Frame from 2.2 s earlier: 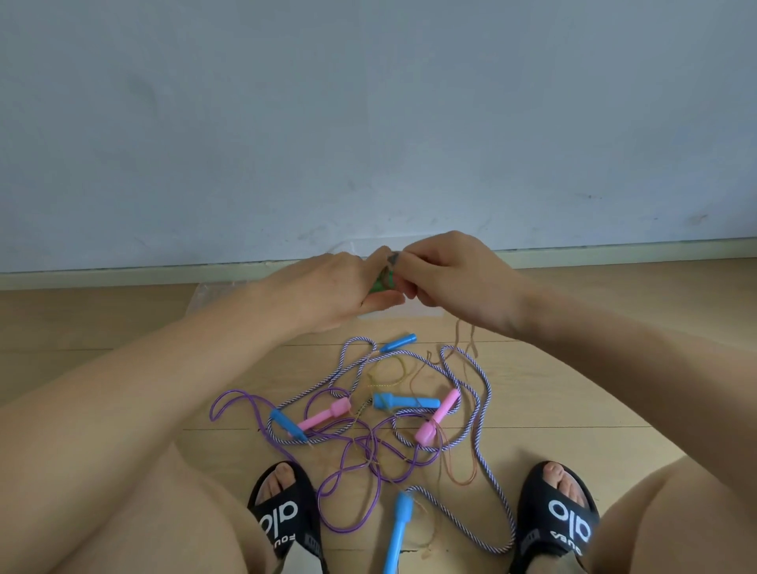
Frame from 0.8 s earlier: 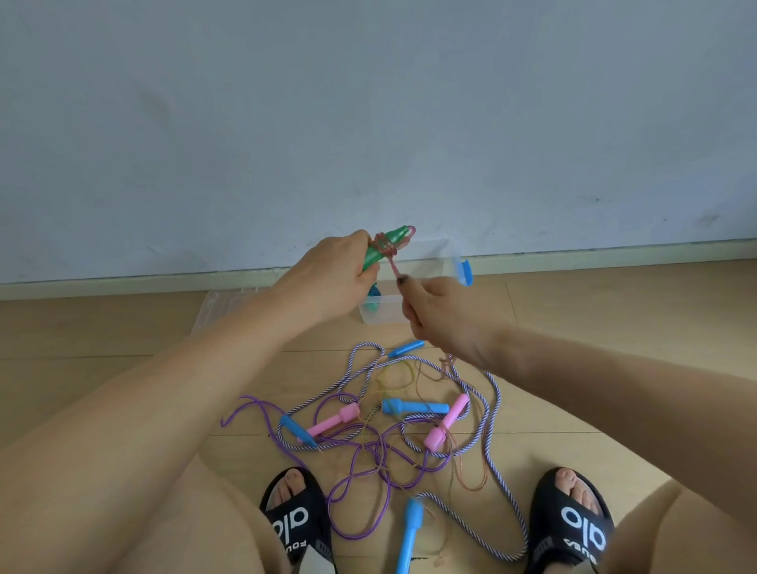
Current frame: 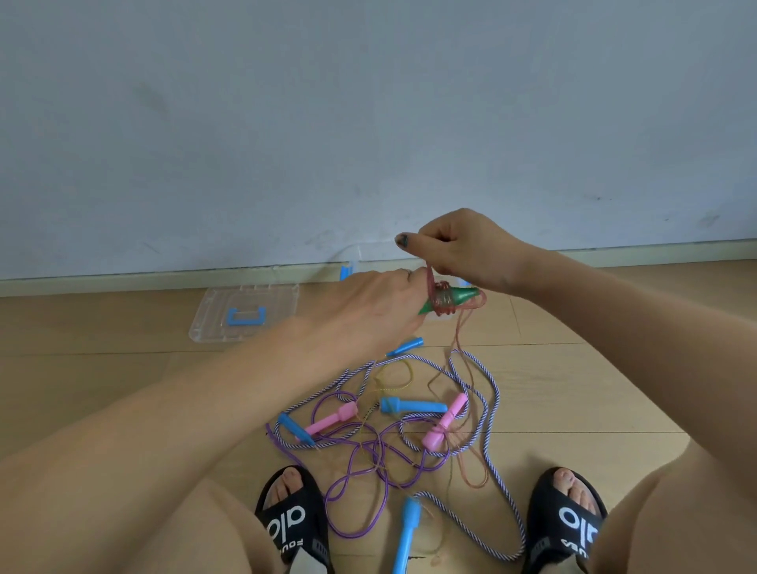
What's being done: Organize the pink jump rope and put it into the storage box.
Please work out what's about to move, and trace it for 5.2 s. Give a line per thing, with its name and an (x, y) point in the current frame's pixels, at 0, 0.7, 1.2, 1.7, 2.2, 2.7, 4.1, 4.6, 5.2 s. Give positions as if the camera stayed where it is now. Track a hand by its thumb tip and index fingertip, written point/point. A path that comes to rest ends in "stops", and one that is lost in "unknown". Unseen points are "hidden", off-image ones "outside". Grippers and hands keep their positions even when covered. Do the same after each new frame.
pink jump rope with green handles: (441, 298) (402, 266) (386, 298) (428, 292) (410, 246) (392, 284) (412, 299) (432, 286) (381, 281)
left hand: (422, 300)/(412, 292) (376, 277)/(370, 249) (356, 289)/(361, 294) (392, 290)/(394, 261) (385, 256)/(376, 246) (355, 277)/(362, 271) (360, 279)/(376, 261) (407, 286)/(400, 269) (340, 275)/(353, 264)
right hand: (401, 237)/(454, 251) (400, 273)/(430, 304) (379, 270)/(427, 300) (404, 245)/(452, 266) (405, 272)/(420, 305) (369, 301)/(409, 329) (390, 229)/(435, 266) (409, 291)/(422, 298) (393, 259)/(435, 307)

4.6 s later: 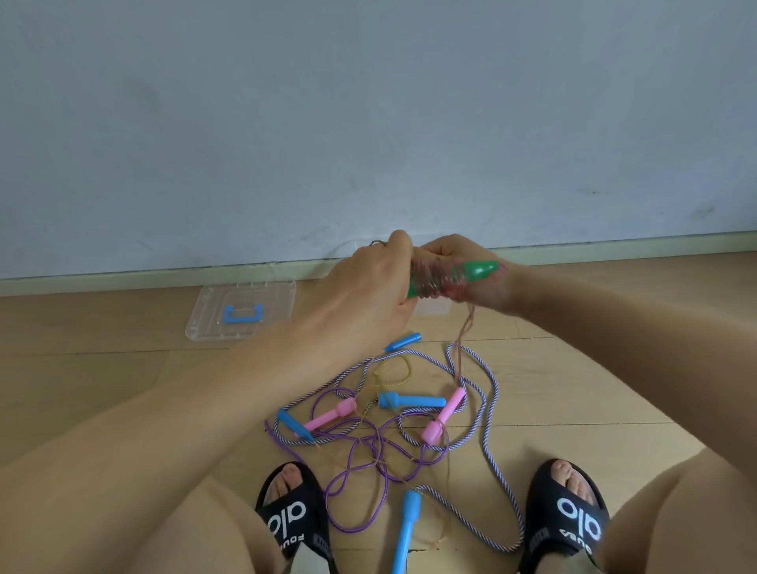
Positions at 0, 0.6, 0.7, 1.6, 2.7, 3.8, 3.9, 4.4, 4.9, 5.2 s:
pink jump rope with green handles: (431, 279) (379, 275) (395, 283) (379, 265) (375, 256) (402, 261) (399, 252) (395, 251) (390, 250) (394, 238)
left hand: (406, 279)/(398, 262) (338, 270)/(351, 258) (339, 277)/(357, 265) (345, 270)/(344, 259) (350, 269)/(340, 255) (429, 266)/(412, 242) (425, 253)/(419, 234) (392, 223)/(395, 247) (387, 213)/(393, 244) (385, 202)/(396, 231)
right hand: (408, 285)/(421, 291) (392, 252)/(435, 300) (406, 217)/(460, 251) (384, 266)/(412, 316) (398, 274)/(428, 306) (401, 238)/(404, 261) (403, 229)/(396, 249) (421, 248)/(415, 264) (428, 242)/(421, 237) (429, 214)/(422, 203)

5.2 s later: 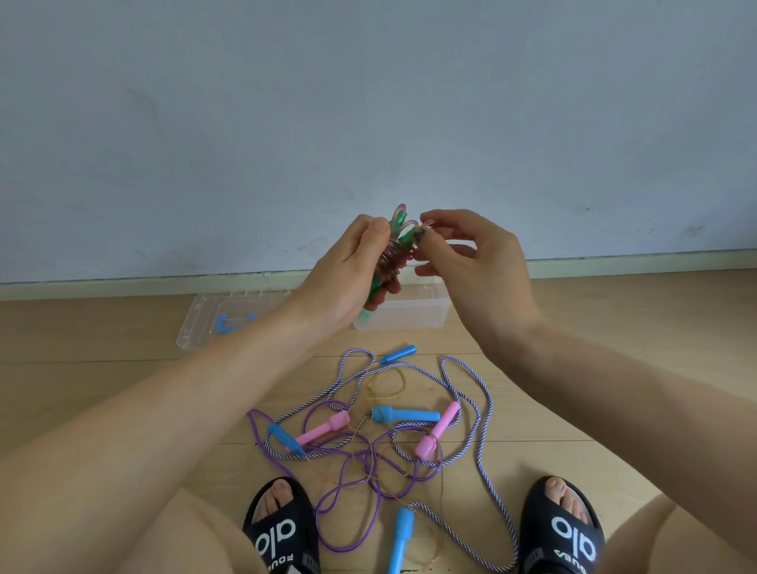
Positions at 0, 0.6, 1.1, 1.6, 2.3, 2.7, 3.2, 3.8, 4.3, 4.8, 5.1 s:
pink jump rope with green handles: (392, 254) (401, 245) (406, 241) (405, 236) (402, 239) (403, 239) (405, 239) (406, 242) (383, 235) (382, 231) (385, 228)
left hand: (383, 219)/(394, 247) (387, 211)/(400, 234) (385, 207)/(403, 230) (383, 206)/(400, 228) (381, 208)/(397, 230) (383, 205)/(393, 232) (390, 210)/(390, 232) (398, 212)/(391, 237) (415, 254)/(390, 237) (408, 236)/(383, 222) (408, 233)/(384, 217)
right hand: (427, 231)/(420, 220) (425, 211)/(431, 207) (428, 209)/(409, 196) (430, 207)/(424, 186) (429, 210)/(423, 196) (422, 219)/(412, 211) (422, 225)/(429, 222) (424, 229)/(425, 222) (414, 231)/(417, 226) (407, 224)/(412, 216) (415, 214)/(415, 213)

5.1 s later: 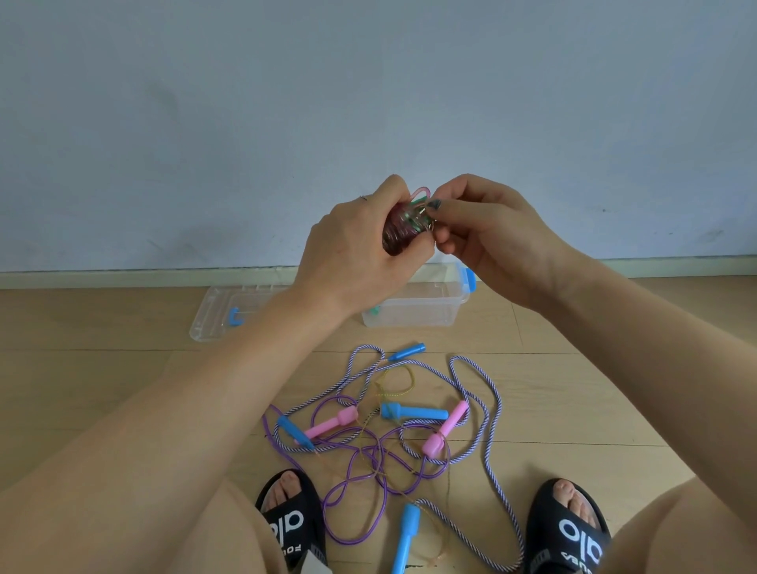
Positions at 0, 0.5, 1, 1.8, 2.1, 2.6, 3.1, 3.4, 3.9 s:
pink jump rope with green handles: (402, 226) (394, 223) (394, 226) (413, 240) (417, 242) (409, 227) (405, 248) (387, 202) (379, 213)
left hand: (426, 232)/(402, 215) (431, 225)/(398, 221) (421, 228)/(394, 221) (427, 249)/(404, 225) (451, 249)/(407, 229) (435, 231)/(414, 223) (426, 195)/(413, 228) (423, 201)/(394, 201) (415, 217)/(396, 216)
right hand: (433, 212)/(433, 212) (427, 212)/(430, 217) (427, 224)/(426, 226) (438, 237)/(431, 236) (443, 236)/(434, 242) (447, 212)/(436, 212) (442, 197)/(435, 192) (456, 192)/(443, 183) (443, 205)/(426, 218)

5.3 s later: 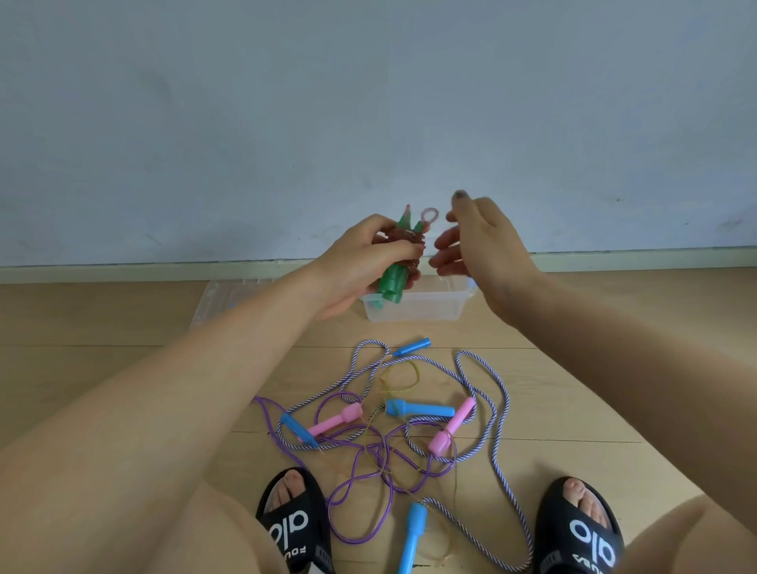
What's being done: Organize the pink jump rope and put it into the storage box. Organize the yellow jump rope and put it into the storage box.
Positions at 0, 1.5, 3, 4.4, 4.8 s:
pink jump rope with green handles: (402, 254) (394, 289) (404, 298) stops
yellow jump rope with blue handles: (394, 389) (394, 389) (390, 334) (432, 246) (449, 217)
left hand: (419, 251)/(411, 241) (358, 280)/(356, 270) (390, 316)/(399, 325) (404, 207)/(357, 246) (379, 218)/(337, 245)
right hand: (455, 195)/(445, 221) (397, 280)/(394, 287) (393, 325)/(404, 328) (408, 316)/(401, 302) (444, 294)/(436, 307)

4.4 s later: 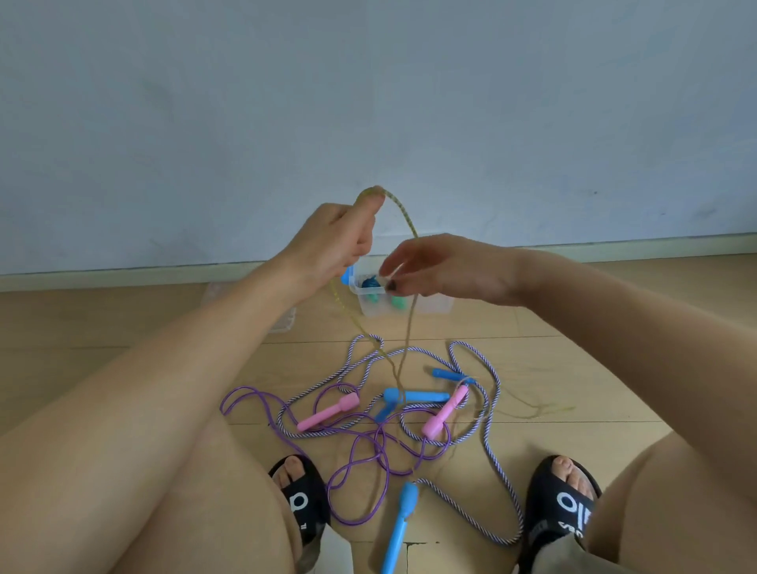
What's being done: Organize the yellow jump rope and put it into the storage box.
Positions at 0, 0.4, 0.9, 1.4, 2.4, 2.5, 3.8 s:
yellow jump rope with blue handles: (409, 225) (425, 200) (405, 182) (407, 237) (390, 223) (374, 236) (426, 303)
left hand: (383, 192)/(342, 226) (362, 204)/(325, 227) (332, 223)/(323, 259) (404, 240)/(390, 235) (312, 154)/(309, 181) (362, 175)/(329, 190) (397, 304)/(414, 270)
right hand: (391, 290)/(385, 280) (422, 270)/(417, 284) (492, 158)/(480, 167) (415, 266)/(405, 252) (470, 296)/(453, 266) (432, 324)/(402, 266) (395, 272)/(408, 280)

